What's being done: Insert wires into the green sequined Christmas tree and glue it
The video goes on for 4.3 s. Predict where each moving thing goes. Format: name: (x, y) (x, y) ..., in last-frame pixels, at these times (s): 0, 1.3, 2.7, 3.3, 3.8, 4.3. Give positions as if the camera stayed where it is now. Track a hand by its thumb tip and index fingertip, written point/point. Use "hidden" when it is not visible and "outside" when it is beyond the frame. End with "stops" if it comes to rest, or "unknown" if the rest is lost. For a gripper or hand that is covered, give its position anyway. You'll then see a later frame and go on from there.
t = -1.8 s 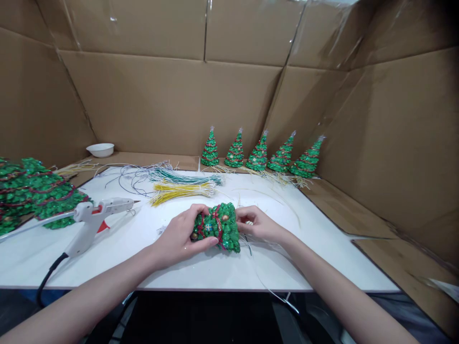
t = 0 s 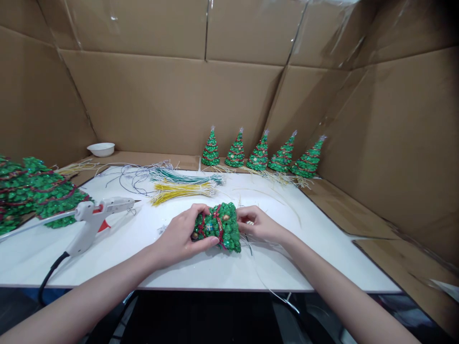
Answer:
left hand: (215, 236)/(209, 217) (215, 236)/(208, 216) (205, 214)/(210, 204) (212, 210)/(220, 208) (213, 210)/(222, 203) (214, 211)/(221, 201)

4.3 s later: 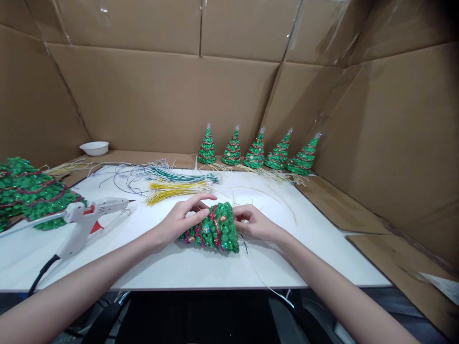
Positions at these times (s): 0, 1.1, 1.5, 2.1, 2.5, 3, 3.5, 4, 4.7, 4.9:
pair of thin yellow and white wires: (279, 197) (279, 197) (260, 185) (207, 151) (144, 187) (169, 183) (177, 194) (172, 192) (173, 187) (172, 187)
left hand: (209, 210)/(216, 200) (199, 198)/(205, 190) (192, 194)/(197, 184) (197, 192)/(204, 182) (177, 158)/(203, 156) (195, 188)/(198, 185) (200, 193)/(194, 200) (202, 197)/(203, 200) (199, 191)/(195, 197) (200, 192)/(195, 198)
right hand: (225, 224)/(232, 231) (272, 197)/(273, 197) unknown

